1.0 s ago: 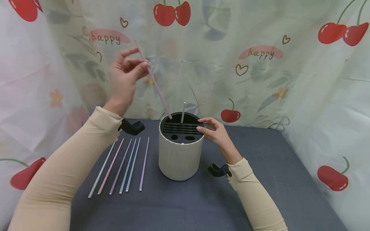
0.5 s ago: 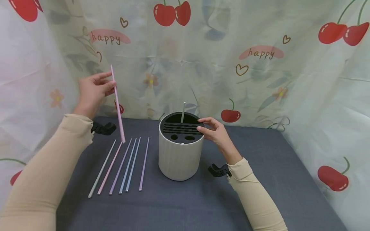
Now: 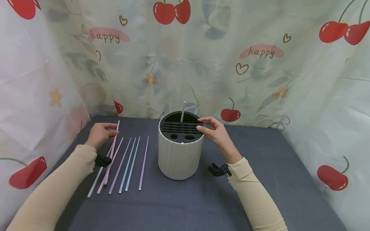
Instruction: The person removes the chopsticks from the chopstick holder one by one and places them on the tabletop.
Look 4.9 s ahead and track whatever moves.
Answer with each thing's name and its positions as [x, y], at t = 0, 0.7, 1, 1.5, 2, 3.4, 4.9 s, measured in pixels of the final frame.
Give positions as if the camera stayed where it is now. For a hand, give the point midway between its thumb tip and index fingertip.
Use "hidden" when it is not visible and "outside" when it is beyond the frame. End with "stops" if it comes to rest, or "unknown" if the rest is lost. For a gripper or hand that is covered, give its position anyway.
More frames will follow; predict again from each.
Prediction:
pink chopstick: [112, 152] [115, 165] stops
pale green chopstick: [183, 113] [183, 113] [183, 113] [183, 113] [183, 113] [172, 101] [94, 162]
left hand: [121, 128] [126, 142] [127, 144] [127, 141] [147, 98] [171, 87] [106, 140]

